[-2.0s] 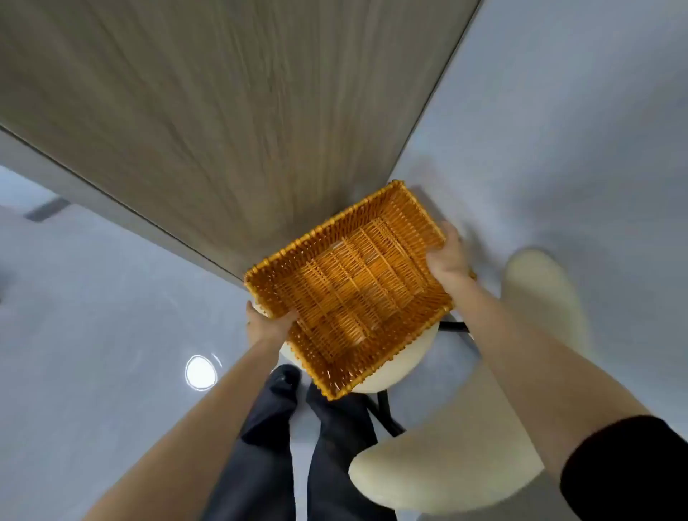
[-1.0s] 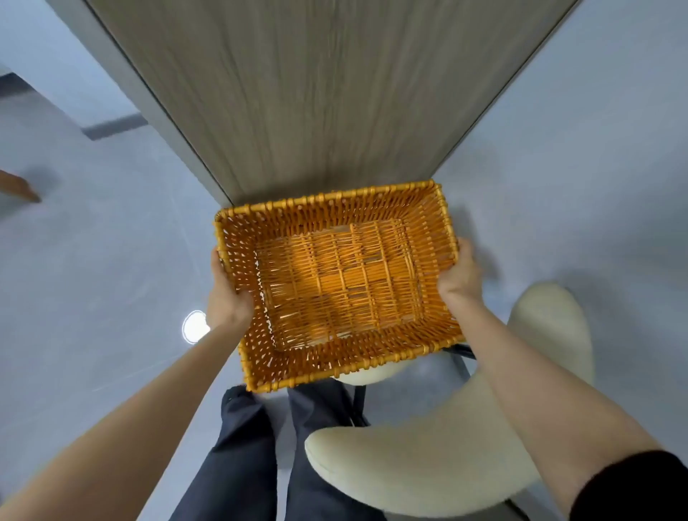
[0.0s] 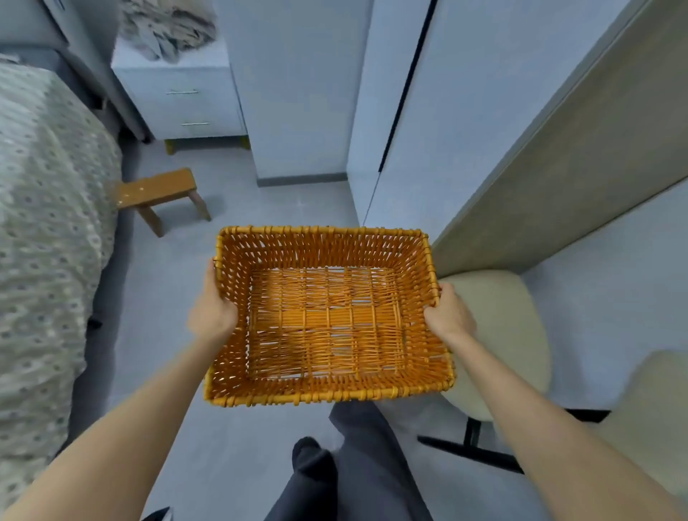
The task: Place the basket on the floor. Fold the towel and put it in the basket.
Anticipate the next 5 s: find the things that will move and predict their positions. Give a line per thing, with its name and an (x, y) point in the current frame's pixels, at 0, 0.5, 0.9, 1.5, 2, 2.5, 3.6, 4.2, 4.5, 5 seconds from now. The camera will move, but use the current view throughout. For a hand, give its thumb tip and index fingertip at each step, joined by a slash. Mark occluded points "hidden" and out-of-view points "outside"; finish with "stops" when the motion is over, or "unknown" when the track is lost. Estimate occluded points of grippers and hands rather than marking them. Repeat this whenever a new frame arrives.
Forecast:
orange wicker basket: (328, 317) (293, 262) (284, 210) (292, 198) (302, 218) (305, 224) (310, 215) stops
left hand: (231, 289)/(212, 257) (189, 206)/(169, 177) (183, 138)/(168, 108) (218, 134)/(209, 114) (247, 178)/(241, 162) (259, 186)/(253, 174) (223, 69)/(220, 63) outside outside outside
right hand: (430, 302)/(433, 293) (358, 205)/(366, 203) (338, 140)/(344, 137) (320, 128)/(328, 132) (330, 169)/(333, 168) (331, 182)/(335, 180) (285, 79)/(284, 78) outside outside outside

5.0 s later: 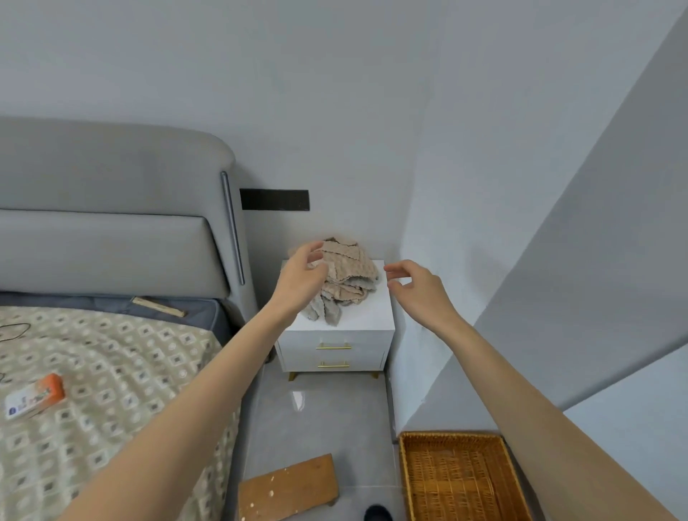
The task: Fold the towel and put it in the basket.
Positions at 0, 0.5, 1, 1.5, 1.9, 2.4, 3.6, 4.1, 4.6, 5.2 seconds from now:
beige textured towel: (344, 263) (344, 263) (344, 263) (344, 263) (344, 263) (329, 259) (317, 332) (322, 316) (319, 312) (325, 303)
left hand: (324, 261)/(321, 237) (330, 211)/(325, 195) (314, 197)/(309, 185) (301, 204)/(301, 196) (315, 234)/(320, 229) (320, 239)/(324, 237) (313, 317)/(314, 280) (315, 290)/(315, 267) (308, 288)/(312, 265) (300, 287)/(303, 282)
right hand: (394, 278)/(385, 265) (376, 236)/(370, 225) (363, 219)/(357, 209) (338, 224)/(335, 219) (330, 250)/(325, 242) (334, 248)/(331, 244) (323, 314)/(332, 284) (327, 295)/(334, 272) (325, 293)/(331, 268) (357, 297)/(352, 283)

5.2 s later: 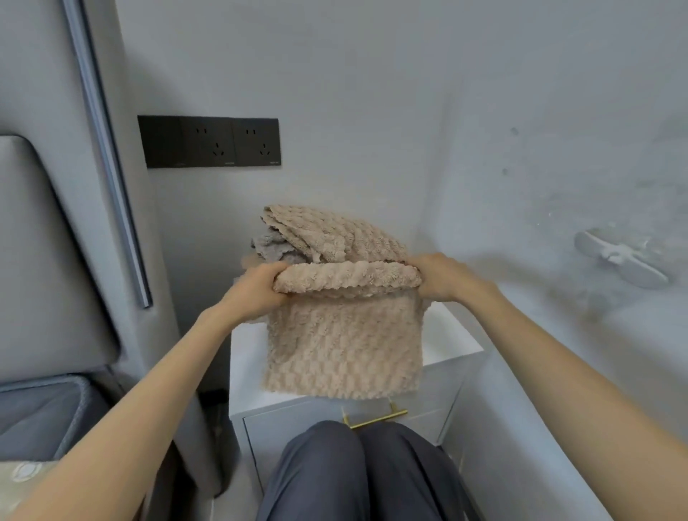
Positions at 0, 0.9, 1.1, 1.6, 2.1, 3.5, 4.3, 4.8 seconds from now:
beige textured towel: (344, 328) (339, 359) (340, 362) (344, 363) (355, 363) (408, 327) (415, 332) (416, 327)
left hand: (295, 294)/(298, 281) (257, 359)/(291, 345) (273, 346)/(285, 357) (278, 364)/(286, 358) (305, 352)/(315, 342) (371, 348)/(381, 340) (388, 379)/(390, 344) (394, 353)/(383, 350)
right hand: (418, 292)/(396, 270) (407, 377)/(395, 336) (403, 367)/(413, 337) (424, 377)/(408, 340) (402, 360)/(431, 362) (409, 350)/(405, 345) (414, 402)/(414, 371) (417, 391)/(414, 368)

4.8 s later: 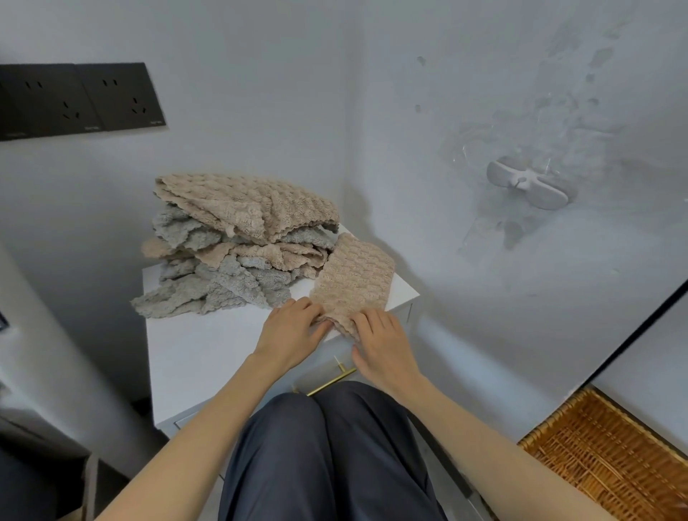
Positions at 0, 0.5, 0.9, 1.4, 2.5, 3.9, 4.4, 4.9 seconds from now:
left hand: (332, 317)/(322, 316) (340, 331)/(339, 318) (337, 303)/(313, 330) (338, 307)/(319, 331) (337, 292)/(317, 311) (338, 300)/(337, 299) (339, 293)/(319, 308) (339, 292)/(324, 309)
right hand: (362, 348)/(355, 327) (392, 311)/(383, 303) (395, 306)/(397, 310) (365, 335)/(348, 314) (390, 286)/(398, 294) (390, 295)/(378, 293) (386, 291)/(400, 289) (372, 314)/(358, 285)

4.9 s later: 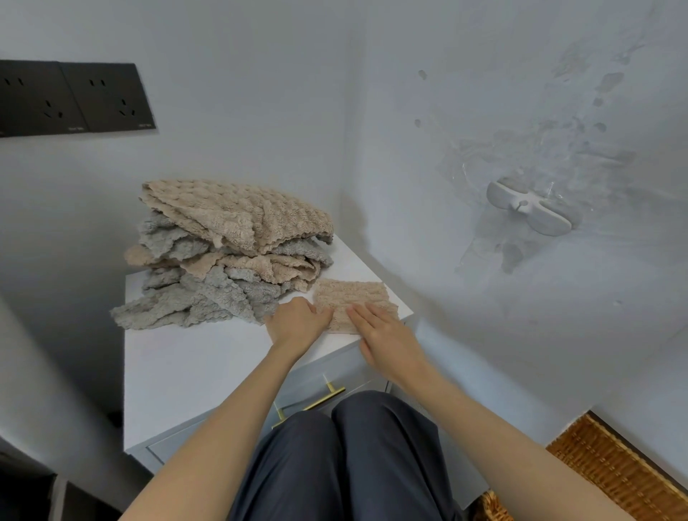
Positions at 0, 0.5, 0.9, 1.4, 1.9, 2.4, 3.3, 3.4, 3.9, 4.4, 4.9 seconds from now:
beige textured towel: (350, 305) (351, 306) (353, 318) (352, 313) (366, 320) (474, 415) outside outside (512, 507) (513, 504) (518, 518)
left hand: (330, 308)/(314, 326) (328, 317)/(334, 301) (328, 308)/(305, 326) (328, 308)/(310, 320) (347, 302)/(337, 307) (445, 357)/(430, 356) (479, 420)/(467, 410) (478, 411)/(470, 405) (481, 401)/(470, 400) (480, 400)/(470, 400) (477, 415)/(469, 402)
right hand: (364, 332)/(350, 301) (383, 320)/(369, 301) (384, 305)/(387, 319) (381, 303)/(385, 307) (394, 308)/(390, 301) (465, 386)/(476, 381) outside outside outside outside/(506, 501) (515, 499)/(503, 491)

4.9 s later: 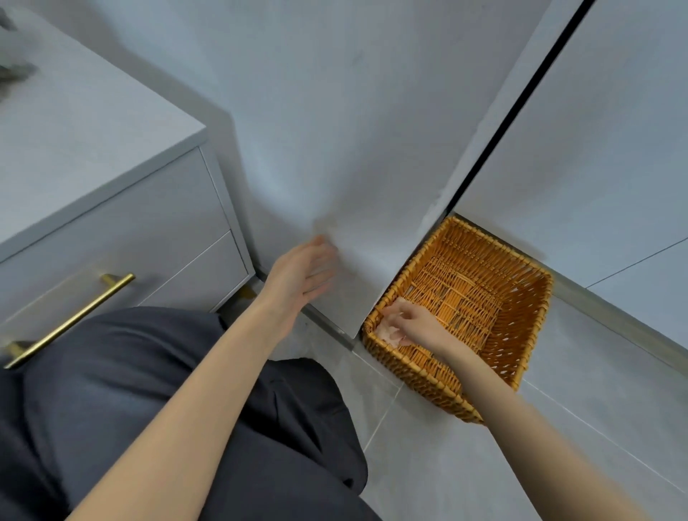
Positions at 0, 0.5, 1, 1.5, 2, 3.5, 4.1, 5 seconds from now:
beige textured towel: outside outside outside outside outside (78, 128) outside outside
left hand: (329, 248)/(324, 236) (192, 171)/(199, 136) outside outside outside outside unknown
right hand: (391, 315)/(381, 313) (301, 259)/(282, 252) outside outside unknown

